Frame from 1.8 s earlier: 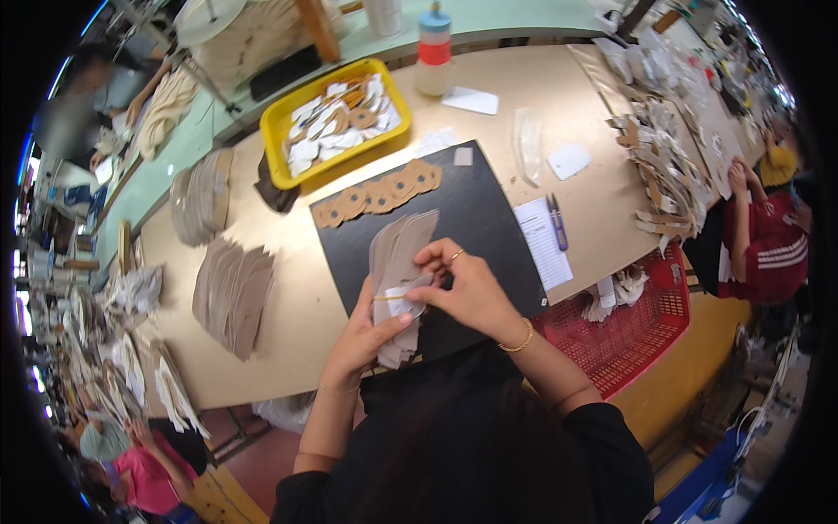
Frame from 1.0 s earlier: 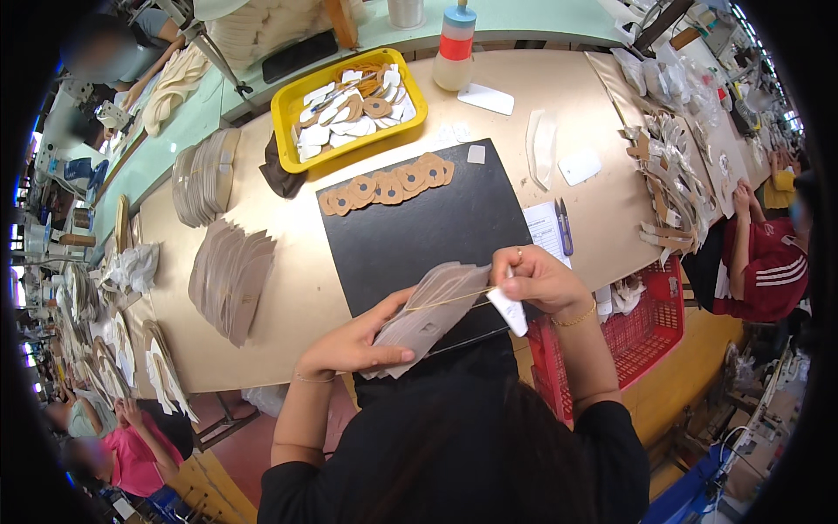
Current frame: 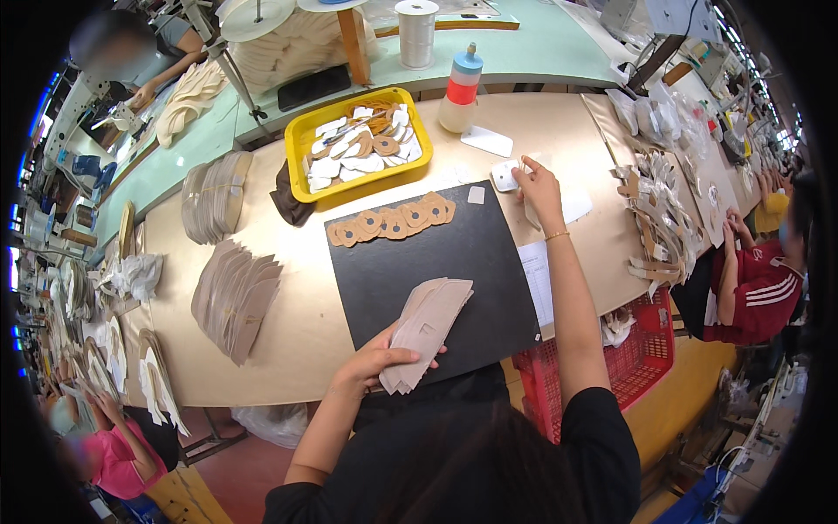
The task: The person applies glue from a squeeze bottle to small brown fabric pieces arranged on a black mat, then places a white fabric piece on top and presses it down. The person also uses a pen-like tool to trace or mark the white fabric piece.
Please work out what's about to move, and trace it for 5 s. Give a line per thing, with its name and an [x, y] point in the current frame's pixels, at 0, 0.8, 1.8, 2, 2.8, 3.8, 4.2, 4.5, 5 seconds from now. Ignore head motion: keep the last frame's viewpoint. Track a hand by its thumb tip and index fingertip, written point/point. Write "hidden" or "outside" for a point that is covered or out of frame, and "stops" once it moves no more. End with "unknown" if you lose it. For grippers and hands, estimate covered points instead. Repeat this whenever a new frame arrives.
stack of beige and silver fabric pieces: [426, 330] [425, 329] [406, 320] [394, 327] [459, 352] [471, 334] stops
white paper tag: [505, 176] [500, 167] [500, 167] [500, 168] [459, 273] stops
blue ballpoint pen: [347, 135] [347, 135] [347, 135] [347, 135] [347, 135] [351, 115] [353, 107] [438, 150] [511, 239]
left hand: [421, 357]/[429, 320] [423, 351]/[430, 316] [396, 341]/[421, 314] [375, 332]/[416, 312] [454, 362]/[453, 343] [459, 349]/[457, 328] [458, 348]/[454, 328] [458, 348]/[453, 324] [460, 350]/[447, 328]
right hand: [517, 170]/[524, 160] [523, 164]/[529, 139] [514, 195]/[512, 189] [509, 177]/[516, 168] [467, 285]/[475, 263] [337, 133]/[328, 129] [339, 65]/[332, 74] [449, 95]/[445, 142] [546, 204]/[504, 220]

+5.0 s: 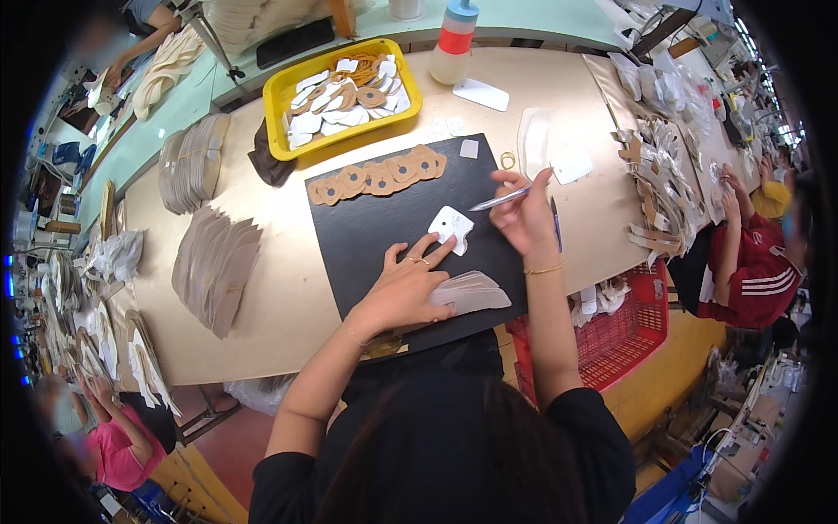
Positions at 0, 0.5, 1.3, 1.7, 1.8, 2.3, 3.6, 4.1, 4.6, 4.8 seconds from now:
stack of beige and silver fabric pieces: [458, 296] [458, 296] [458, 296] [458, 296] [458, 296] [458, 296] [458, 296] [458, 296] [455, 286] [440, 278]
white paper tag: [452, 228] [452, 228] [452, 228] [452, 228] [452, 228] [452, 228] [452, 228] [451, 223] [437, 225] [482, 168]
blue ballpoint pen: [508, 196] [493, 207] [482, 191] [478, 194] [481, 192] [497, 186] [282, 120] stops
left hand: [452, 315]/[437, 291] [454, 316]/[441, 291] [458, 318]/[447, 292] [458, 318]/[449, 291] [458, 318]/[449, 292] [458, 317]/[448, 292] [459, 318]/[453, 290] [459, 315]/[442, 292] [452, 307]/[436, 282] [441, 296]/[431, 271]
right hand: [545, 161]/[499, 176] [446, 202]/[458, 200] [442, 189]/[464, 207] [441, 192]/[462, 207] [445, 190]/[464, 206] [456, 180]/[471, 200] [374, 135]/[382, 139] [463, 197]/[470, 193] [443, 217]/[451, 204] [485, 162]/[494, 152]

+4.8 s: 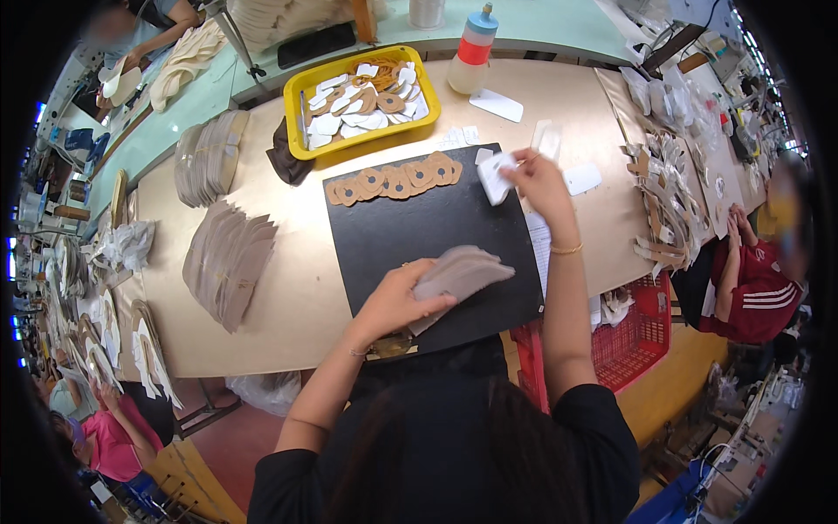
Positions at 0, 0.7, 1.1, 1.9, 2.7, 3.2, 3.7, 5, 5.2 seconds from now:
stack of beige and silver fabric pieces: [452, 282] [446, 243] [388, 265] [364, 230] [356, 235] stops
white paper tag: [496, 177] [502, 138] stops
purple thread snips: [561, 233] [561, 233] [561, 233] [568, 232] [518, 229] [514, 280] [478, 278] [438, 279] [441, 283]
silver and beige fabric piece with cutout: hidden hidden hidden hidden [417, 282] [430, 244] [403, 283] [409, 284] [409, 286]
left hand: [452, 299]/[442, 275] [413, 254]/[405, 237] [362, 263]/[364, 250] [346, 250]/[337, 240] [397, 297]/[407, 254] [407, 280]/[407, 262] [401, 296]/[410, 280] [413, 292]/[416, 281] [416, 294]/[419, 281]
right hand: [498, 171]/[507, 162] [452, 251]/[455, 232] [434, 277]/[434, 253] [567, 233]/[574, 232] [500, 218]/[486, 212] [467, 272]/[466, 254] [445, 318]/[465, 244] [439, 300]/[434, 264] [439, 304]/[433, 263]

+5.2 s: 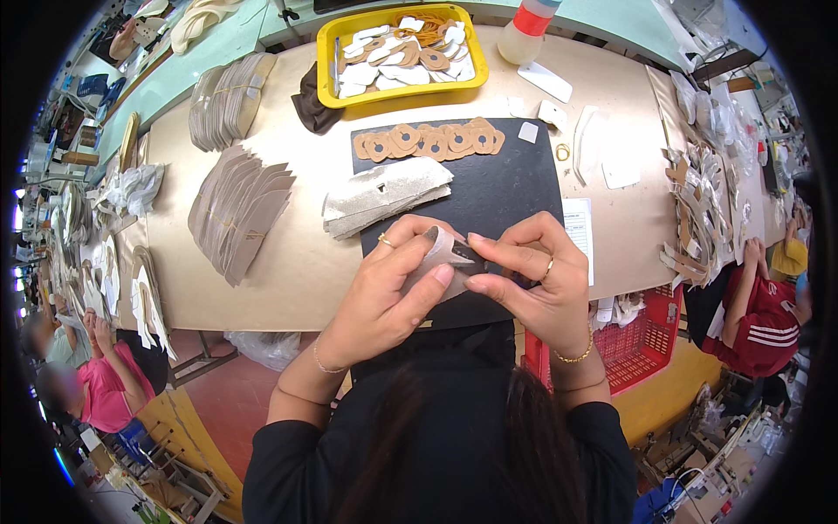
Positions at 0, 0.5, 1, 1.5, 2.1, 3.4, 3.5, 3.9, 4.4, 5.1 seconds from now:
purple thread snips: [481, 262] [479, 261] [479, 257] [495, 268] [495, 274] [499, 279] [498, 279] [497, 280] [514, 273] [497, 293]
silver and beige fabric piece with cutout: [441, 259] [441, 259] [440, 258] [443, 271] [446, 277] [448, 282] [448, 283] [449, 285] [462, 293] [464, 320]
left hand: [448, 270]/[452, 255] [447, 270]/[448, 257] [446, 270]/[449, 255] [433, 287]/[455, 272] [435, 289]/[456, 280] [437, 292]/[455, 289] [437, 294]/[457, 289] [434, 297]/[459, 290] [445, 311]/[462, 304] [447, 317]/[455, 306]
right hand: [471, 284]/[473, 239] [473, 275]/[473, 239] [473, 272]/[474, 238] [484, 286]/[480, 242] [485, 291]/[479, 252] [485, 301]/[500, 270] [485, 302]/[500, 269] [485, 303]/[500, 273] [495, 293]/[506, 260] [486, 316]/[484, 270]

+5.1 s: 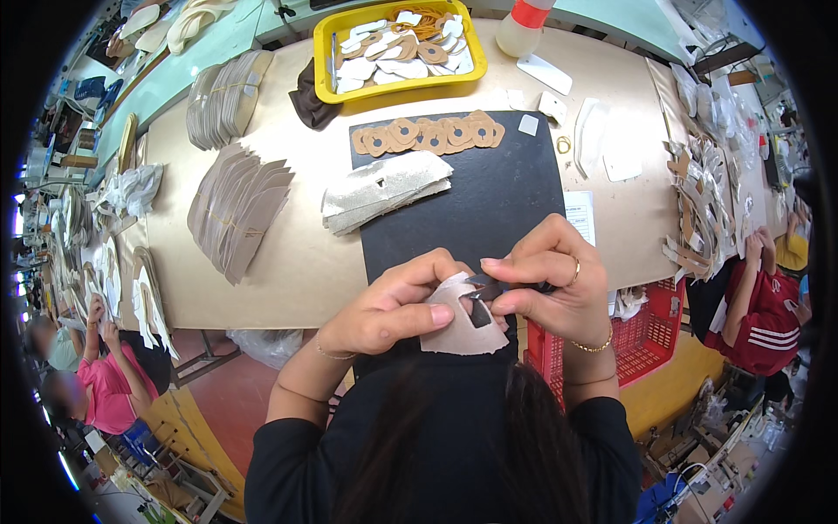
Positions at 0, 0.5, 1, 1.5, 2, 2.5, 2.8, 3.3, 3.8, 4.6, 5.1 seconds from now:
purple thread snips: [498, 288] [498, 287] [498, 290] [498, 300] [498, 308] [519, 299] [504, 311] [506, 313] [505, 314] [483, 176] [473, 133]
silver and beige fabric piece with cutout: [465, 316] [462, 324] [461, 327] [459, 332] [457, 336] [453, 296] [452, 304] [454, 303] [453, 306] [441, 263] [436, 247]
left hand: [447, 313]/[455, 301] [445, 307]/[472, 300] [449, 310]/[474, 305] [450, 316]/[472, 309] [451, 319]/[472, 317] [443, 290]/[461, 286] [448, 296]/[454, 298] [451, 291]/[457, 295] [451, 292]/[458, 296] [448, 268]/[454, 242] [421, 264]/[423, 218]
right hand: [487, 311]/[484, 264] [495, 311]/[494, 279] [495, 314]/[496, 280] [498, 318]/[493, 284] [503, 317]/[493, 287] [512, 323]/[508, 278] [503, 337]/[495, 293] [500, 336]/[498, 298] [500, 333]/[497, 301] [541, 191]/[539, 150] [462, 141]/[467, 120]

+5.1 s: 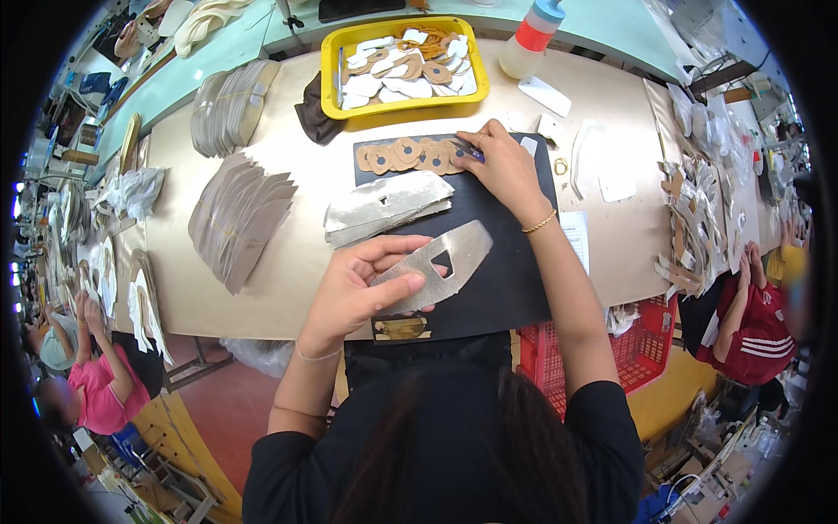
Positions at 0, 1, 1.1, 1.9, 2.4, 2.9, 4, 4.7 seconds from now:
purple thread snips: [474, 153] [494, 145] [511, 151] [486, 254] [508, 263] [504, 274] [500, 261] [502, 263]
silver and beige fabric piece with cutout: [437, 266] [436, 279] [438, 303] [446, 341] [453, 269] [456, 286] [452, 269] [455, 274]
small brown patch with hole: [488, 156] [480, 154] [486, 158] [449, 268] stops
left hand: [423, 282]/[425, 237] [419, 295]/[423, 261] [425, 318]/[433, 288] [437, 347]/[446, 334] [438, 276]/[433, 257] [440, 291]/[433, 266] [436, 273]/[430, 256] [437, 280]/[434, 263]
right hand: [463, 160]/[468, 140] [475, 147]/[481, 142] [489, 151]/[488, 143] [463, 262]/[465, 248] [481, 271]/[483, 250] [478, 282]/[492, 268] [473, 266]/[488, 251] [475, 270]/[491, 255]

